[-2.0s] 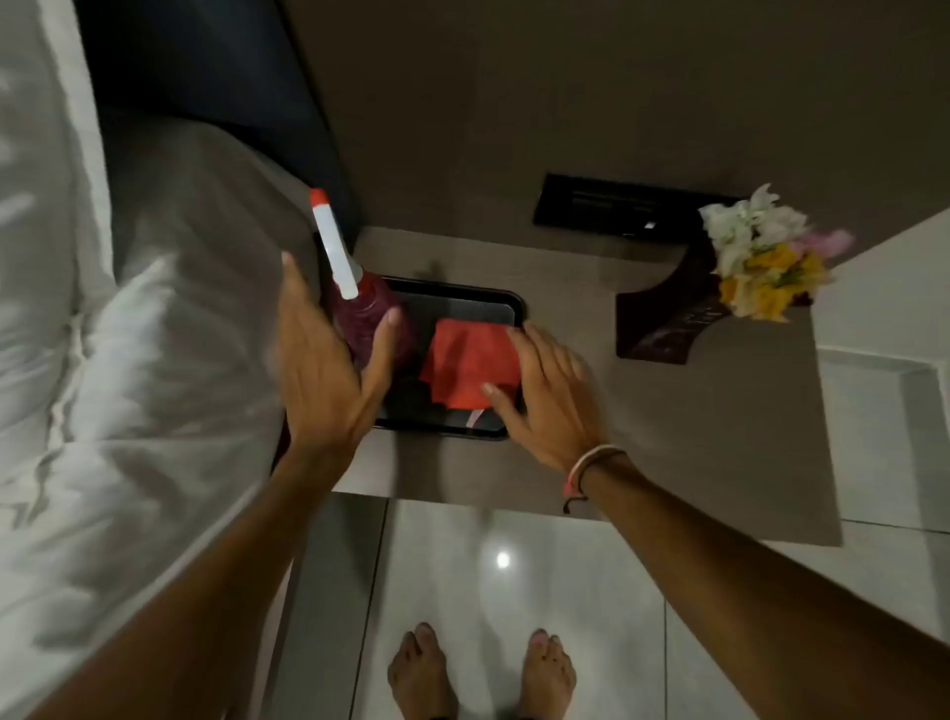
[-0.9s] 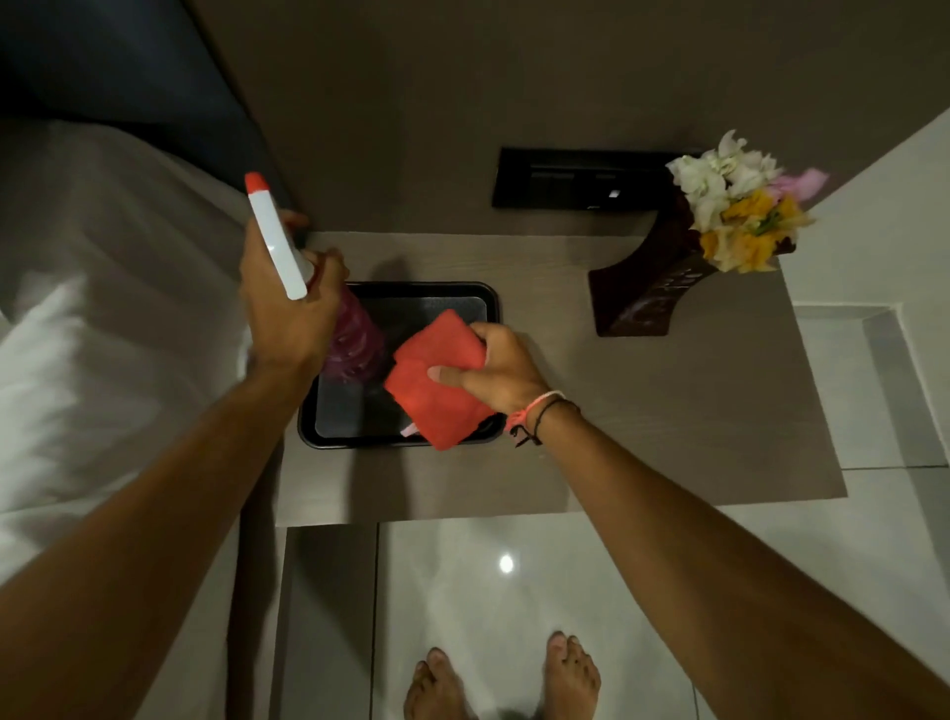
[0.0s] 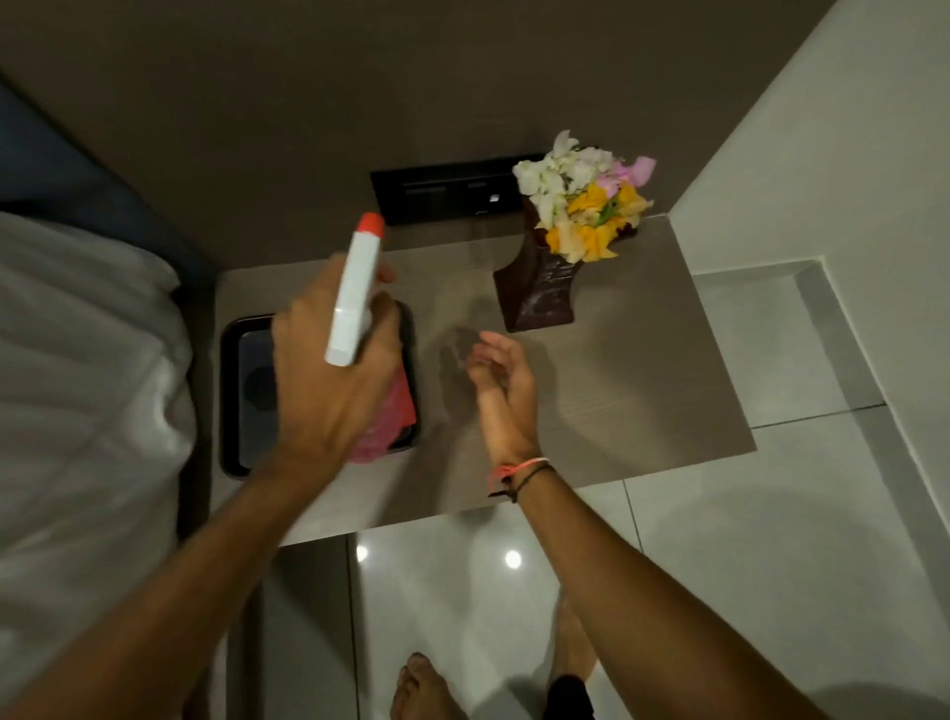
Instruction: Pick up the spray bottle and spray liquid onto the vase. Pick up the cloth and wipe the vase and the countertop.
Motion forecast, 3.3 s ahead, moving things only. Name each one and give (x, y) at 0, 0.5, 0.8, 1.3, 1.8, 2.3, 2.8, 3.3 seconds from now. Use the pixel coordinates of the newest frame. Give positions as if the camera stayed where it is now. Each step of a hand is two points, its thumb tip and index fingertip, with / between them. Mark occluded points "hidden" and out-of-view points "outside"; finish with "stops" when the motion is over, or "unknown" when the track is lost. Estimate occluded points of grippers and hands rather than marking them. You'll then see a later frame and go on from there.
pink spray bottle: (364, 393) (579, 437) (595, 437) (583, 432) (577, 465) (431, 437) (221, 356) (230, 369)
red cloth: (401, 401) (401, 401) (401, 401) (401, 401) (401, 401) (372, 397) (348, 394) (414, 363)
left hand: (385, 292)/(386, 286) (590, 332)/(587, 347) (601, 326)/(590, 320) (578, 333)/(541, 334) (583, 354)/(562, 357) (418, 326)/(422, 313) (190, 259)/(161, 239) (230, 312)/(174, 293)
right hand: (473, 369)/(480, 341) (605, 407)/(568, 407) (636, 412)/(589, 421) (619, 409)/(596, 413) (611, 438)/(584, 440) (485, 398)/(475, 433) (344, 400)/(391, 356) (405, 366)/(426, 345)

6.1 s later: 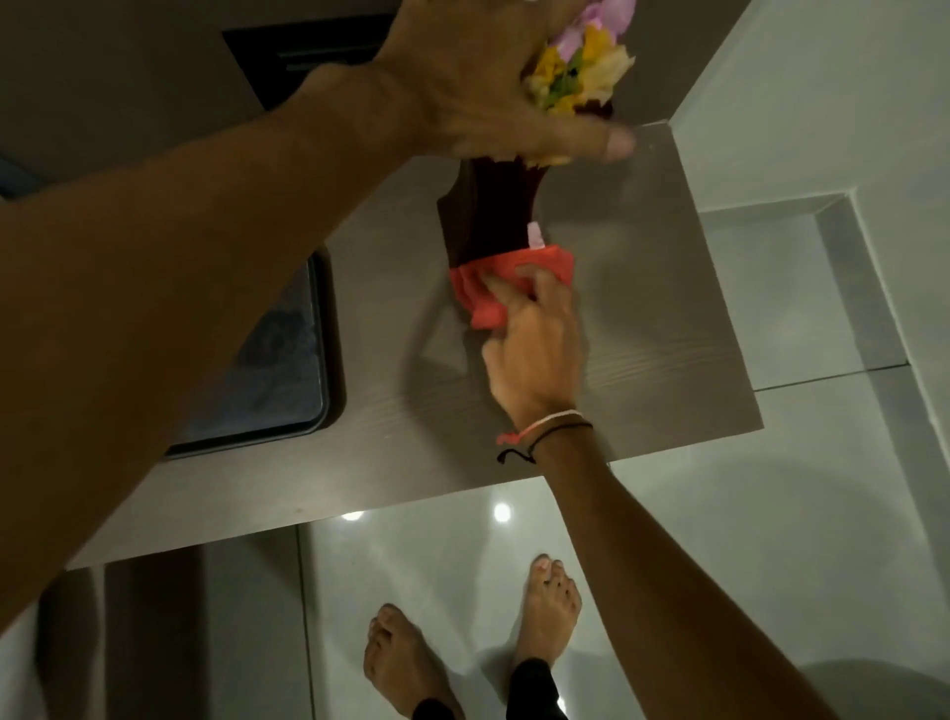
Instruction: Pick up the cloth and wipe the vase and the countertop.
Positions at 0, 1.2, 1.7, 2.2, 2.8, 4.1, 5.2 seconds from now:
red cloth: hidden hidden (556, 233) (584, 234) (558, 248) (360, 265) (266, 321)

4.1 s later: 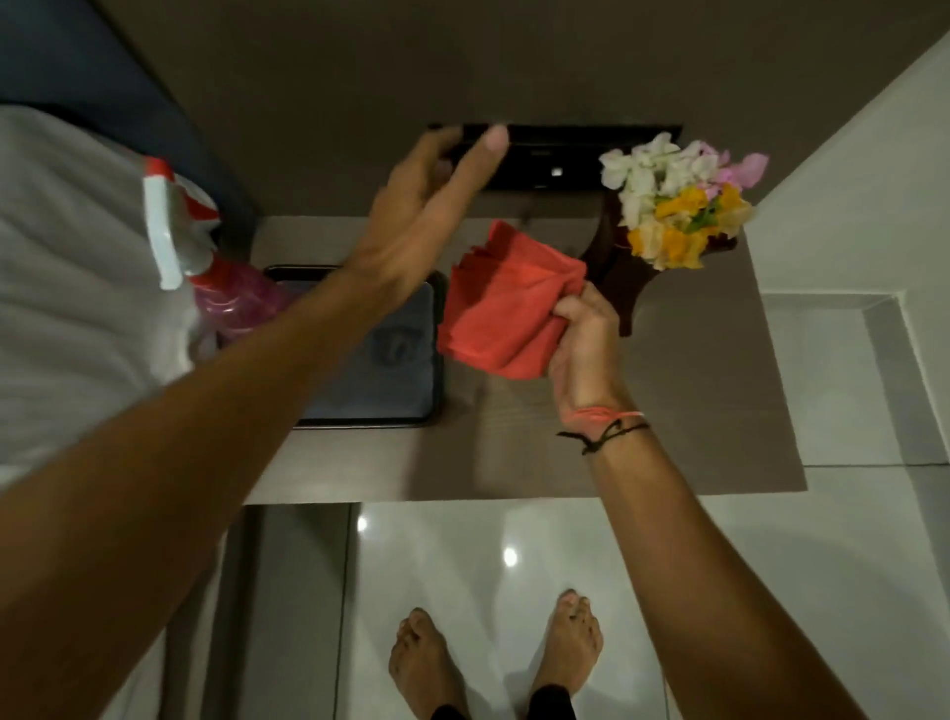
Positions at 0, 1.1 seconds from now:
red cloth: (508, 301) (401, 332)
left hand: (499, 138)/(486, 137) (380, 336)/(363, 284)
right hand: (544, 306)/(543, 286) (408, 314)/(441, 313)

